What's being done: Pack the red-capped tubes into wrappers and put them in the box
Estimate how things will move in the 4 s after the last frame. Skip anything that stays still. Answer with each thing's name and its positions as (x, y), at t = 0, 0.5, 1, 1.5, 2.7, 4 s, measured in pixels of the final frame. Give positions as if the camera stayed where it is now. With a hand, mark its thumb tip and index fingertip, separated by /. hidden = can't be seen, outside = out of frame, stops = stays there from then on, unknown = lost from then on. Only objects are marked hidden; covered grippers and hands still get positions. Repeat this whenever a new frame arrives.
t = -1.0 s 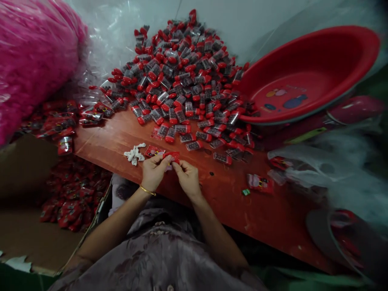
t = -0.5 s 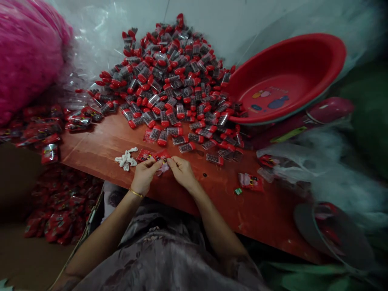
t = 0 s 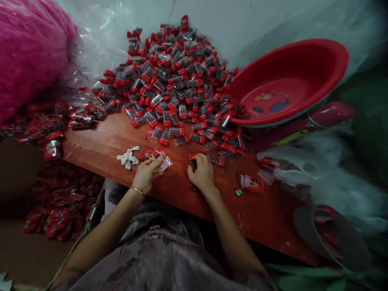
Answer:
red printed wrapper: (164, 162) (169, 165) (177, 172) (175, 172) (172, 163) (189, 163)
red-capped clear tube: (193, 162) (194, 174) (184, 179) (184, 176) (180, 174) (191, 166)
left hand: (164, 156)/(159, 161) (168, 159)/(166, 164) (176, 166)/(171, 169) (180, 171)/(177, 170) (180, 165)/(180, 168) (190, 173)/(191, 168)
right hand: (190, 165)/(190, 158) (191, 178)/(191, 169) (186, 181)/(181, 184) (181, 176)/(179, 180) (179, 180)/(176, 178) (191, 175)/(191, 164)

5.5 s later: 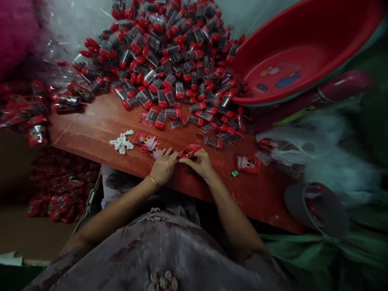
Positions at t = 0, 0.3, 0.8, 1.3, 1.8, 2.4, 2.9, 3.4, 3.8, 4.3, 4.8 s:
left hand: (177, 160)/(182, 154) (182, 159)/(184, 145) (186, 161)/(187, 154) (183, 160)/(184, 156) (188, 160)/(189, 153) (190, 160)/(191, 156) stops

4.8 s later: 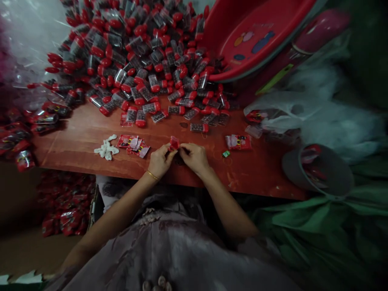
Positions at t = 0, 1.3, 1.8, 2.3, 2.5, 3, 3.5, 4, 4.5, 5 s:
red printed wrapper: (174, 144) hidden (167, 138) (170, 138) (167, 138) (150, 130) (152, 140) (163, 144) (166, 149) (151, 144)
red-capped clear tube: (174, 145) hidden (165, 144) (174, 147) (172, 148) (178, 141) (178, 138) (166, 153) (160, 156) (165, 163)

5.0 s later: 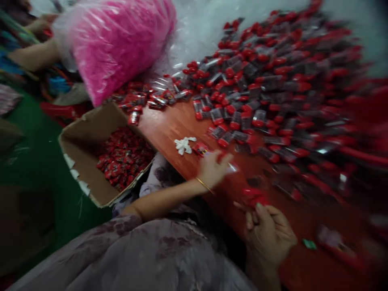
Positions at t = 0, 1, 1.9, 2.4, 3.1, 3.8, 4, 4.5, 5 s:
red printed wrapper: (228, 166) (212, 164) stops
red-capped clear tube: (255, 199) (247, 202) (266, 179) (264, 182) (261, 181) stops
left hand: (230, 155)/(224, 164) (249, 207)/(247, 202) (258, 183)/(258, 177) (258, 185)/(257, 179) (258, 186)/(257, 181) (260, 189)/(258, 185) (260, 188)/(258, 186) (255, 186)/(256, 186) (256, 188)/(259, 184)
right hand: (257, 201)/(257, 211) (250, 212)/(248, 197) (270, 180)/(268, 175) (266, 182)/(263, 178) (266, 186)/(263, 186) (266, 175)/(258, 183) (274, 175)/(258, 178) (264, 177)/(254, 176) (269, 178)/(260, 165)

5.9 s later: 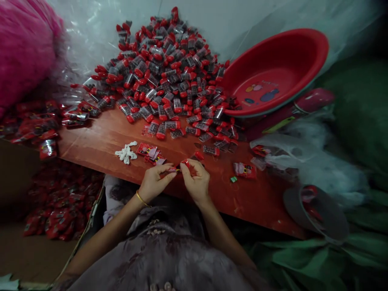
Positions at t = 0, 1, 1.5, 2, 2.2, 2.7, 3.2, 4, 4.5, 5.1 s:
red printed wrapper: (174, 168) (170, 164) (171, 159) (174, 163) (170, 161) (170, 157) (171, 158) (175, 160) (166, 166) (134, 176)
red-capped clear tube: (198, 156) (198, 156) (198, 156) (198, 153) (198, 151) (195, 165) (186, 168) (180, 164) (170, 169) (130, 181)
left hand: (177, 173)/(177, 167) (176, 162)/(171, 164) (176, 156)/(171, 159) (181, 161)/(176, 163) (177, 157)/(171, 162) (173, 152)/(171, 160) (174, 155)/(171, 161) (181, 161)/(178, 164) (175, 171)/(176, 179) (133, 181)/(140, 186)
right hand: (183, 165)/(182, 165) (192, 163)/(186, 171) (194, 158)/(196, 154) (200, 161)/(206, 150) (196, 153)/(196, 148) (197, 167)/(203, 167) (188, 167)/(192, 168) (177, 173)/(181, 159) (170, 175)/(169, 167) (137, 183)/(136, 182)

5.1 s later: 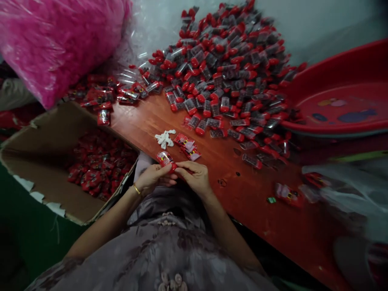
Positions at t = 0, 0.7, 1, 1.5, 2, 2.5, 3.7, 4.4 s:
red printed wrapper: (166, 161) (136, 164) (118, 171) hidden hidden hidden hidden hidden
red-capped clear tube: (169, 163) (136, 164) (118, 172) hidden hidden hidden hidden hidden
red printed wrapper: (192, 152) (192, 152) (192, 152) (192, 152) (192, 152) (192, 152) (204, 145) (204, 147)
red-capped clear tube: (202, 126) (202, 126) (202, 126) (210, 133) (218, 140) (228, 145) (235, 147) (226, 150)
red-capped tube in clear film: (193, 122) (193, 122) (193, 122) (202, 129) (211, 136) (219, 139) stops
left hand: (174, 164)/(175, 172) (142, 167)/(146, 175) (127, 175)/(126, 180) (130, 157)/(124, 152) (167, 139)/(169, 135) (169, 135)/(168, 130) (208, 146)/(201, 149) (209, 140)/(199, 145)
right hand: (175, 168)/(173, 166) (144, 172)/(138, 165) (136, 173)/(132, 165) (189, 125)/(188, 115) (209, 148)/(208, 137) (208, 156)/(207, 149) (212, 147)/(204, 148) (232, 155)/(224, 145)

